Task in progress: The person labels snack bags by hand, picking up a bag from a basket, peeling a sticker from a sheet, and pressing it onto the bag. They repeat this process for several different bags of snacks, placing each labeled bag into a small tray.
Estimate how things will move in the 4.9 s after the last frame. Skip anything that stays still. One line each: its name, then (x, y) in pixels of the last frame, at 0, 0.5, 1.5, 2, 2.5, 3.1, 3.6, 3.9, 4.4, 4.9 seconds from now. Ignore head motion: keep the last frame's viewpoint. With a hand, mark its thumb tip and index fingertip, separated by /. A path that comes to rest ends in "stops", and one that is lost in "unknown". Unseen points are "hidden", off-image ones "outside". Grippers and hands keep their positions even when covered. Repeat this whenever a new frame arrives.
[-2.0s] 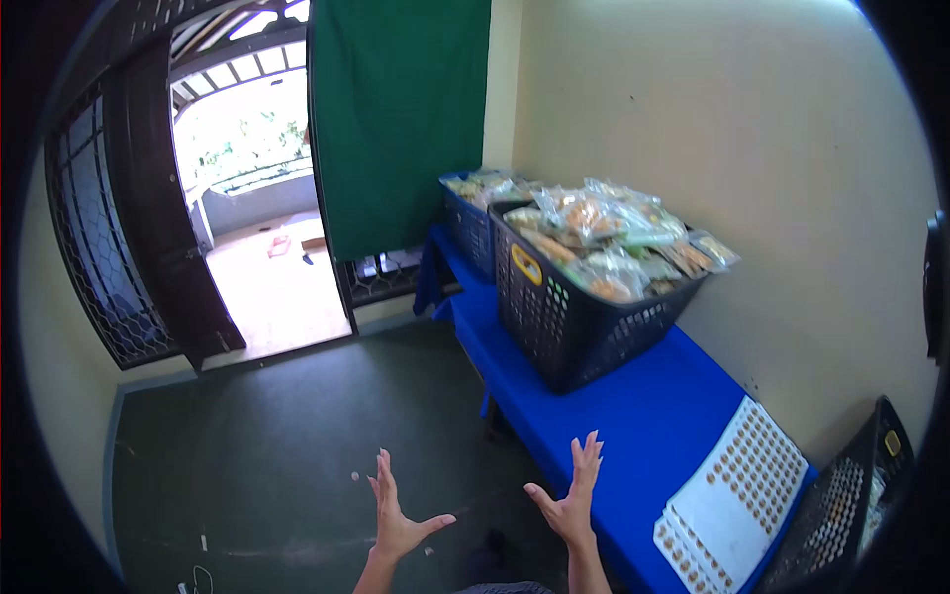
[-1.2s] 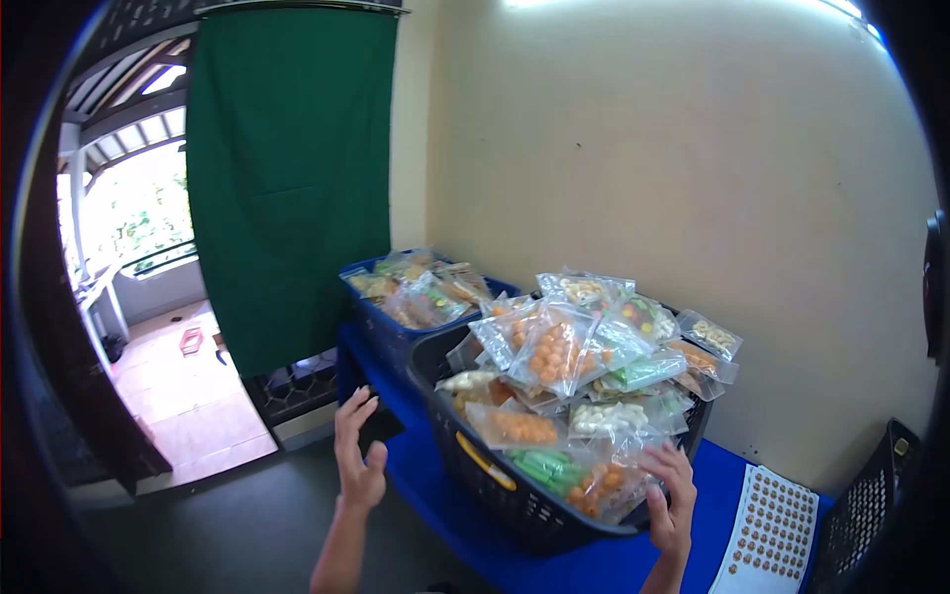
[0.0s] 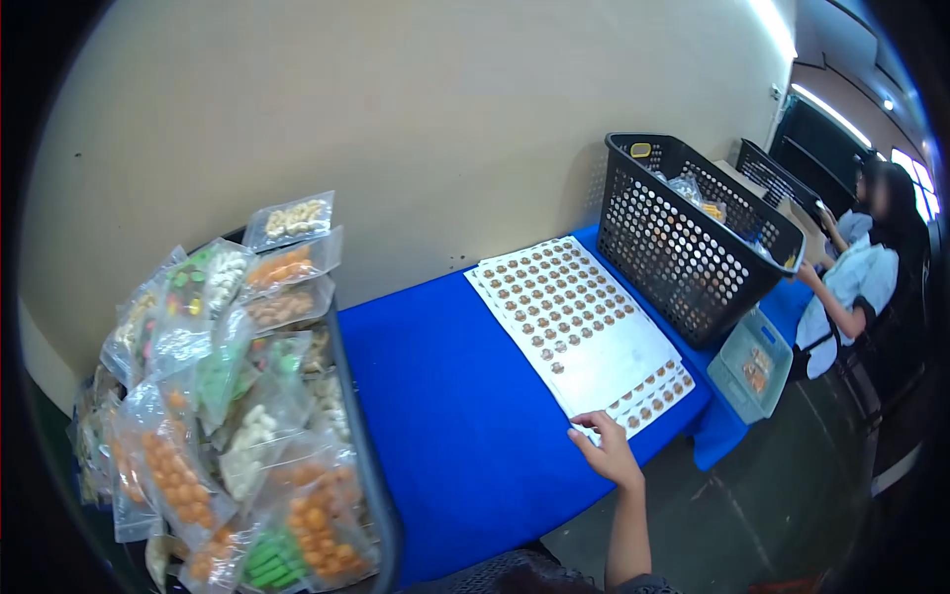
clear bag of multicolored candies: hidden hidden (627, 396) (705, 500) (799, 505) (826, 488) (831, 419) (816, 375) (783, 344) (778, 347)
round brown logo sticker: (558, 368) (591, 373) (715, 385) (720, 522) (802, 528) (822, 505) (825, 432) (812, 389) (781, 358) (779, 358)

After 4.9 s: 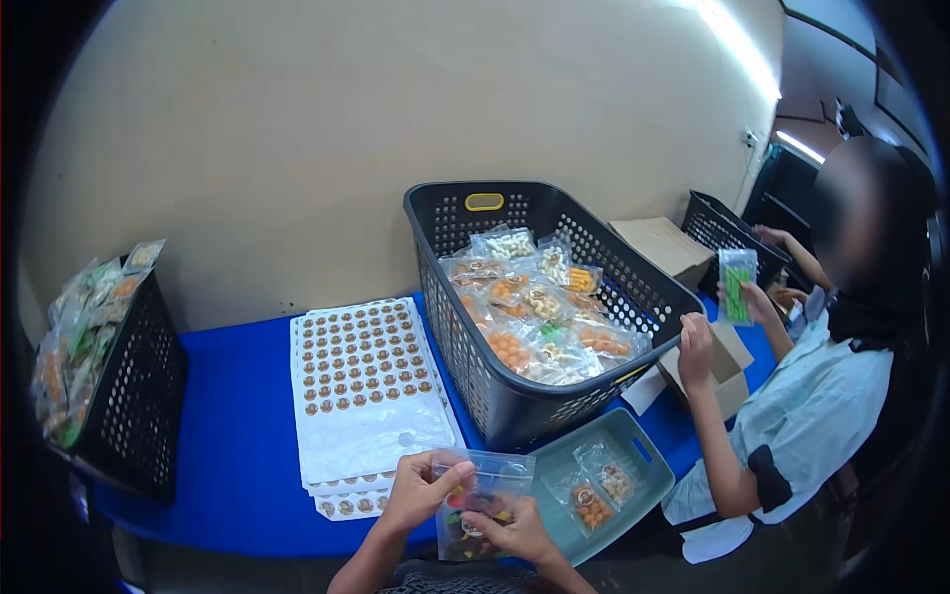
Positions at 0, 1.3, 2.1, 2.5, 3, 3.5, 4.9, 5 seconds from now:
clear bag of multicolored candies: (482, 506) (533, 497) (462, 510) (462, 524) (496, 525) (577, 505) (642, 502) (631, 518)
left hand: (469, 470)/(469, 467) (511, 495)/(511, 492) (440, 495)/(450, 484) (457, 509)/(459, 501) (504, 531)/(501, 517) (569, 512)/(564, 500) (652, 512)/(640, 493) (646, 488)/(639, 491)
right hand: (466, 518)/(465, 503) (559, 490)/(558, 481) (474, 501)/(513, 463) (484, 515)/(487, 509) (506, 526)/(505, 517) (586, 509)/(589, 496) (650, 507)/(635, 504) (636, 523)/(626, 510)

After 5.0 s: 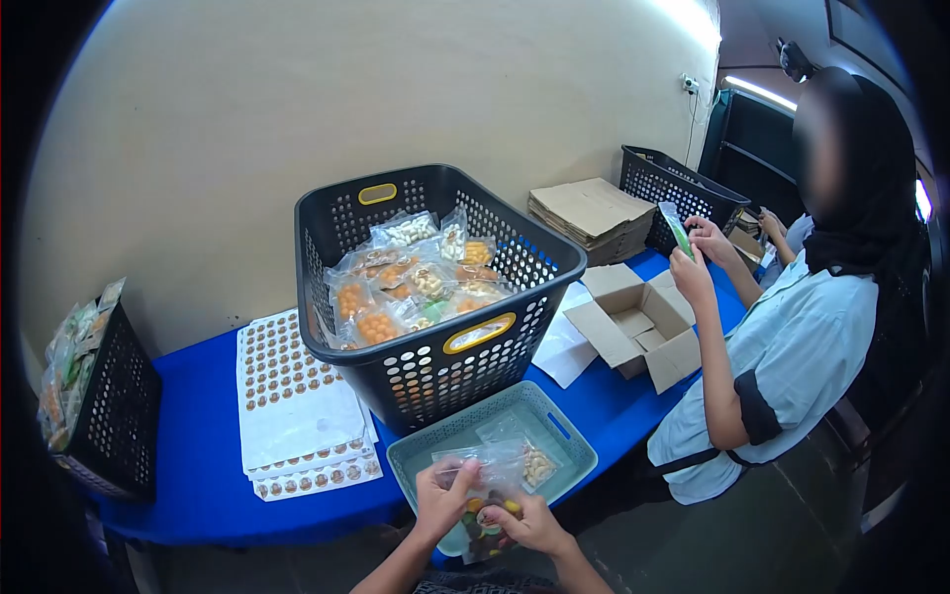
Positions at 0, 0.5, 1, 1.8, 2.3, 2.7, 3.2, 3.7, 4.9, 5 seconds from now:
clear bag of multicolored candies: (487, 502) (511, 493) (507, 494) (483, 488) (503, 455) (459, 467) (459, 491) stops
left hand: (480, 468)/(480, 471) (505, 497)/(501, 482) (517, 536)/(471, 464) (467, 499)/(466, 487) (412, 485)/(391, 466) (307, 518)/(294, 506) outside/(209, 587) unknown
right hand: (492, 509)/(489, 493) (535, 467)/(521, 475) (542, 489)/(504, 473) (476, 496)/(475, 486) (512, 458)/(510, 452) (463, 484)/(462, 478) (384, 540)/(393, 524) outside/(198, 547) unknown

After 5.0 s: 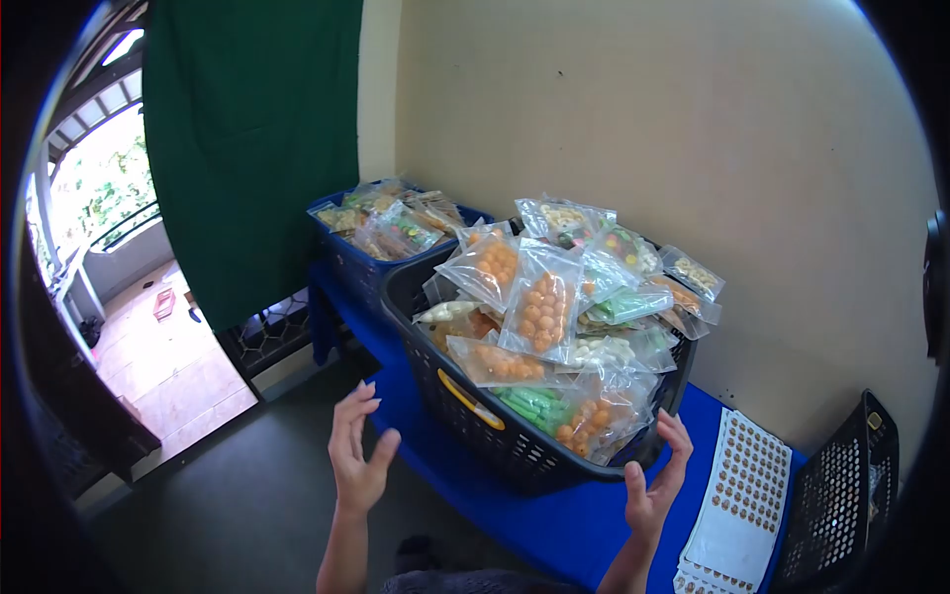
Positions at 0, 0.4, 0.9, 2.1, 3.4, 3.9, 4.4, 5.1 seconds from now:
clear bag of white oblong snacks: (447, 313) (447, 313) (386, 289) outside (697, 494) (760, 492) (801, 499) (806, 552)
round brown logo sticker: (770, 526) (770, 526) (770, 526) (770, 526) (770, 526) (764, 528) (799, 528) (813, 559)
left hand: (402, 443)/(371, 397) (437, 323)/(433, 304) (340, 272)/(345, 253) outside (721, 512)/(701, 493) (776, 512)/(766, 496) (811, 517)/(804, 500) (804, 572)/(811, 549)
right hand: (625, 463)/(662, 428) (619, 488)/(653, 471) (598, 576)/(629, 576) outside (772, 529)/(775, 526) (768, 526)/(768, 527) (802, 529)/(804, 530) (809, 571)/(821, 558)

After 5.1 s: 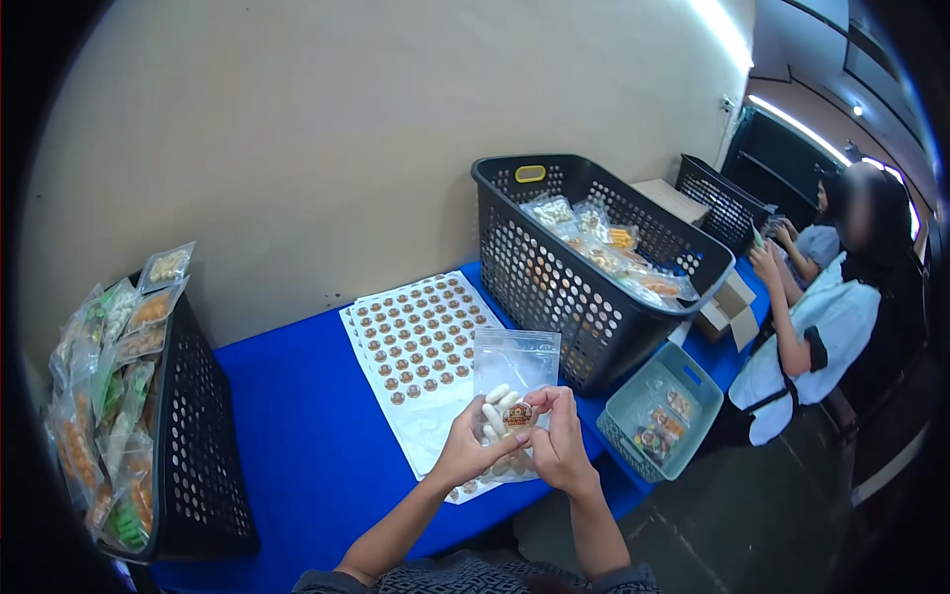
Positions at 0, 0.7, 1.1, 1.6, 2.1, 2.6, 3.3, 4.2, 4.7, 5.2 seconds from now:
clear bag of white oblong snacks: (512, 401) (662, 488) (738, 522) (754, 529) (741, 486) (668, 423) (628, 427) (682, 428) (670, 457) (646, 497)
round brown logo sticker: (520, 416) (664, 498) (736, 538) (757, 534) (744, 492) (676, 426) (639, 430) (692, 430) (679, 463) (659, 499)
left hand: (528, 437)/(512, 397) (651, 508)/(650, 480) (723, 556)/(733, 517) (752, 543)/(744, 524) (737, 499)/(725, 491) (670, 434)/(656, 440) (642, 440)/(623, 437) (695, 430)/(680, 438) (665, 443)/(644, 436) (639, 472)/(630, 471)
right hand: (534, 429)/(536, 403) (661, 497)/(706, 469) (738, 529)/(723, 516) (751, 530)/(739, 525) (747, 486)/(736, 485) (677, 426)/(665, 428) (634, 430)/(621, 429) (688, 423)/(674, 427) (668, 461)/(658, 459) (638, 468)/(631, 465)

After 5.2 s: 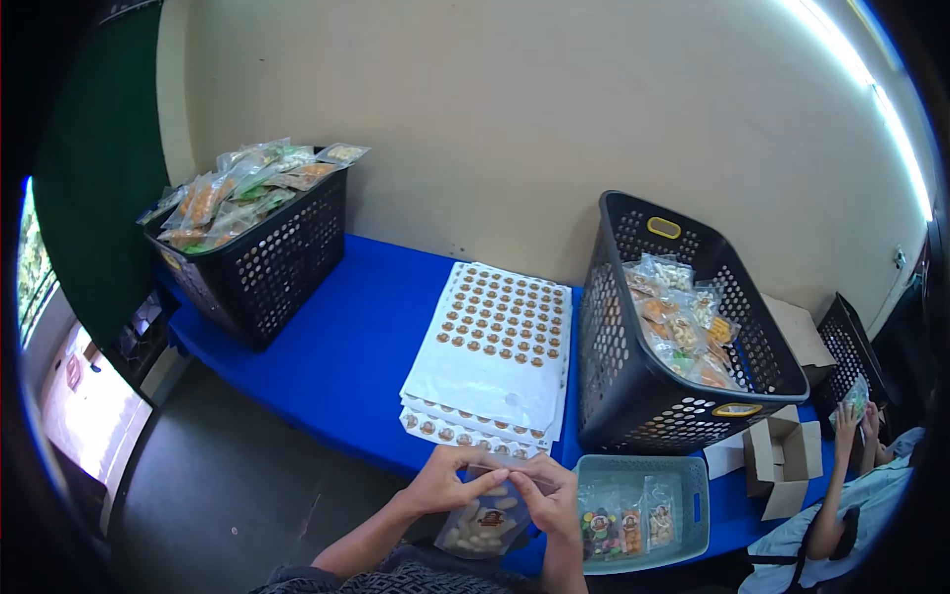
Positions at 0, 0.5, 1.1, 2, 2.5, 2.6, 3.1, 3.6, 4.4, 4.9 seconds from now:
clear bag of white oblong snacks: (488, 509) (547, 505) (628, 495) (661, 523) (624, 525) (617, 527) (636, 509) (684, 501) (665, 523) hidden
round brown logo sticker: (491, 518) (539, 515) hidden hidden hidden (601, 541) (621, 517) (676, 501) hidden hidden
left hand: (502, 476)/(501, 473) (535, 483)/(535, 480) (643, 542)/(610, 493) (638, 520)/(617, 497) (609, 519)/(608, 512) (609, 516)/(605, 503) (621, 502)/(615, 497) (626, 505)/(613, 481) (274, 532)/(227, 504) unknown
right hand: (510, 478)/(508, 470) (568, 489)/(575, 489) (635, 529)/(623, 522) (673, 530)/(672, 528) (631, 517)/(633, 496) (621, 508)/(617, 498) (633, 516)/(634, 510) (682, 501)/(682, 501) (652, 467)/(660, 455) (289, 519)/(283, 496)

